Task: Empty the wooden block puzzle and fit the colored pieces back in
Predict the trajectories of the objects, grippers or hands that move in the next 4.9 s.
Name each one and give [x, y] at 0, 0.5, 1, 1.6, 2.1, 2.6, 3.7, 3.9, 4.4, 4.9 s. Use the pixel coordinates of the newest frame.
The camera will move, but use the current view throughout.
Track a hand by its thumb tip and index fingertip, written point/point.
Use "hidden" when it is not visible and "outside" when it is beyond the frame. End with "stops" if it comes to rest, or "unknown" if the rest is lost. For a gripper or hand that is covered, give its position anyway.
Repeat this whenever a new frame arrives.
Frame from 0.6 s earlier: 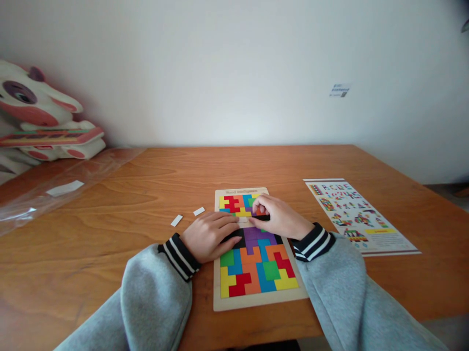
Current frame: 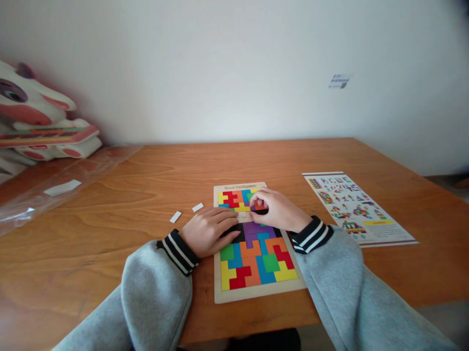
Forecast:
wooden puzzle board: [253, 239] [253, 239] [253, 239] [253, 239] [253, 239] [253, 239] [240, 219] stops
green square piece: [264, 221] [264, 221] [264, 221] [265, 219] [264, 221] [267, 220] [276, 192] stops
black bar piece: [261, 212] [267, 205] [263, 203] [282, 205] [280, 207] hidden hidden hidden hidden hidden
left hand: [238, 233]/[240, 224] [237, 233]/[241, 224] [237, 233]/[242, 223] [237, 234]/[243, 223] [238, 234]/[243, 223] [238, 234]/[244, 223] [256, 269]/[267, 246] [254, 267]/[265, 243] [251, 269]/[265, 245] [252, 263]/[263, 240]
right hand: [252, 214]/[252, 208] [257, 207]/[252, 210] [258, 196]/[255, 200] [265, 225]/[267, 217] [263, 226]/[268, 220] [263, 228]/[266, 219] [267, 236]/[272, 212] [265, 237]/[270, 214] [265, 233]/[270, 213] [259, 203]/[269, 207]

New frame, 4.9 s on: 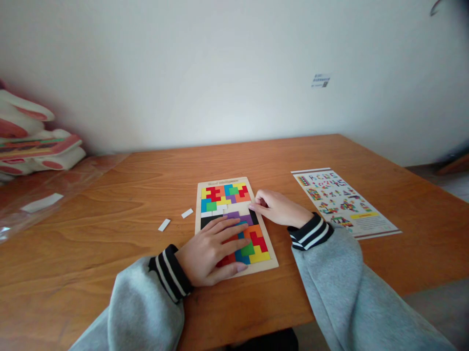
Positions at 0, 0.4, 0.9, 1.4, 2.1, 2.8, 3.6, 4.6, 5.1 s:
wooden puzzle board: [229, 223] [230, 225] [231, 235] [231, 239] stops
green square piece: [265, 194] [265, 194] [265, 195] [265, 195] [265, 195] [265, 195] hidden [257, 196] [243, 212]
black bar piece: hidden hidden [273, 182] [249, 188] [232, 210] [238, 218] [230, 214] stops
left hand: [242, 267]/[253, 242] [239, 255]/[247, 233] [243, 271]/[248, 240] [229, 226]/[231, 218] [221, 212]/[222, 209] [226, 226]/[233, 220] [223, 220]/[228, 220] stops
right hand: [249, 205]/[259, 208] [247, 209]/[258, 208] [268, 184]/[262, 180] [243, 192]/[237, 188] [233, 215]/[226, 208] [239, 221]/[234, 219] [241, 206]/[240, 206] [257, 196]/[260, 194] [244, 212]/[245, 210]

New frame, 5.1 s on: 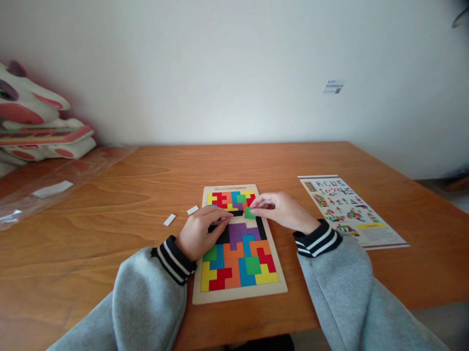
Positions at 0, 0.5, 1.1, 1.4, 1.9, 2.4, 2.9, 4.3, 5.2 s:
green square piece: [250, 213] [240, 212] [235, 216] [236, 216] [240, 219] [230, 207] [229, 207] [239, 221] [238, 222]
black bar piece: [234, 214] [228, 213] [240, 221] stops
black bar piece: [261, 228] [261, 228] [260, 227] [261, 226] [250, 217] [255, 204] [248, 213] stops
left hand: [228, 219]/[233, 219] [235, 223]/[234, 217] [231, 219]/[231, 224] [231, 220]/[231, 224] [233, 223]/[235, 224] [226, 212]/[225, 214] [226, 211]/[225, 212] [232, 224]/[235, 223] [231, 224]/[235, 223]
right hand: [250, 213]/[251, 211] [243, 214]/[241, 211] [257, 237]/[257, 219] [256, 233]/[260, 217] [247, 221]/[239, 211] [254, 199]/[248, 204] [250, 212]/[249, 213] [252, 209]/[251, 211] [252, 201]/[251, 204]

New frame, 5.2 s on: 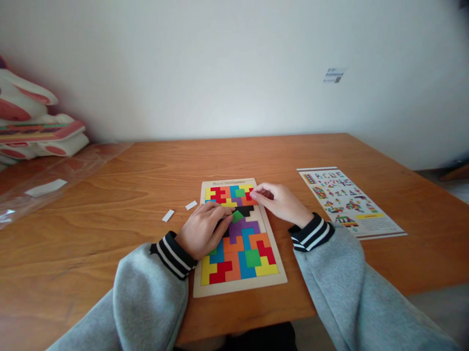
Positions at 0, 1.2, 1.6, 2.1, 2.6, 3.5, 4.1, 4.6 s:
green square piece: [237, 215] [233, 208] [229, 207] [225, 205] [225, 206] [225, 200] [222, 197] [213, 189]
black bar piece: [245, 214] [245, 214] [245, 214] [245, 214] [245, 214] [235, 214] [238, 208] [261, 188]
black bar piece: [245, 209] [244, 209] [243, 209] [244, 209] [242, 205] [233, 203] [230, 199] [223, 187]
left hand: [231, 218]/[234, 217] [228, 209]/[228, 210] [225, 205]/[225, 209] [221, 203]/[221, 208] [222, 203]/[222, 209] [221, 200]/[222, 203] [219, 196]/[219, 200] [209, 188]/[212, 194]
right hand: [251, 194]/[250, 198] [241, 205]/[241, 206] [248, 209]/[253, 208] [253, 209]/[256, 206] [251, 203]/[249, 204] [246, 217]/[246, 211] [248, 209]/[248, 206] [268, 189]/[268, 188]

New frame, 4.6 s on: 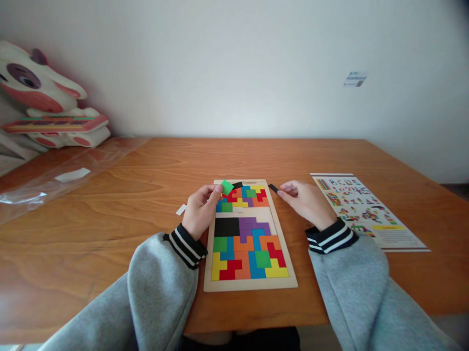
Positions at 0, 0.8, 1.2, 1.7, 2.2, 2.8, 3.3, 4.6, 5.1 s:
green square piece: [227, 187] [230, 189] [230, 190] [231, 191] [231, 192] stops
black bar piece: [237, 185] [239, 188] [239, 190] [240, 191] [240, 191] [242, 191] stops
purple L-shaped piece: [251, 223] [251, 220] [252, 221] [252, 219] [252, 219] [254, 219] [254, 210] [254, 214] [259, 208]
purple L-shaped piece: [243, 231] [243, 231] [243, 231] [243, 231] [243, 231] [243, 231] [243, 231] [243, 231] [252, 213]
left hand: [224, 185]/[224, 192] [226, 188]/[227, 194] [228, 189]/[227, 195] [228, 189]/[227, 196] [229, 190]/[229, 196] stops
right hand: [280, 191]/[280, 191] [244, 226]/[234, 214] [252, 225]/[247, 212] [252, 225]/[246, 217] [251, 227]/[247, 217] [253, 227]/[256, 215] [251, 217]/[245, 208] [240, 229]/[246, 218] [246, 216]/[250, 215]

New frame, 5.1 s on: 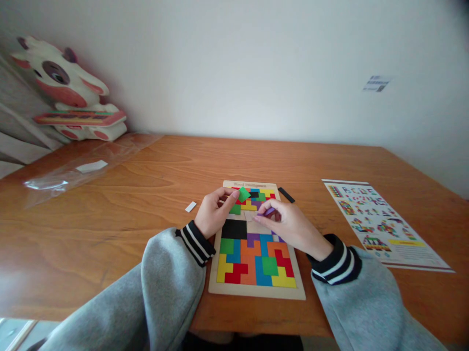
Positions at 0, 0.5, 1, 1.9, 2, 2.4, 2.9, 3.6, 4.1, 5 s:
green square piece: [243, 195] [243, 195] [238, 187] [236, 186] [236, 187] [236, 186] [235, 186] [240, 193] [239, 190] [239, 194]
black bar piece: [254, 195] [253, 195] [248, 187] [246, 185] [246, 185] [246, 185] [245, 185] [249, 197] [248, 194] [256, 190]
purple L-shaped piece: [270, 211] [297, 199] [298, 201] [298, 201] [298, 201] [298, 201] [298, 201] [298, 201] [298, 201] hidden
purple L-shaped piece: [262, 215] [290, 205] [290, 205] [290, 205] [290, 205] [290, 205] [290, 205] [290, 205] [290, 205] hidden
bunch of black bar pieces: [234, 229] [234, 229] [234, 229] [233, 231] [233, 231] [235, 228] [232, 230] [290, 193] [293, 195] hidden
left hand: [242, 192]/[239, 200] [241, 193]/[239, 200] [236, 186]/[235, 194] [234, 184]/[235, 189] [233, 184]/[234, 190] [234, 184]/[234, 191] [232, 184]/[233, 191] [240, 191]/[237, 198] stops
right hand: [255, 217]/[259, 217] [288, 194]/[292, 187] [232, 239]/[243, 219] [236, 237]/[239, 232] [236, 237]/[238, 232] [237, 231]/[234, 228] [234, 235]/[227, 229] [281, 195]/[283, 193] [249, 217]/[256, 211] [263, 192]/[261, 190]

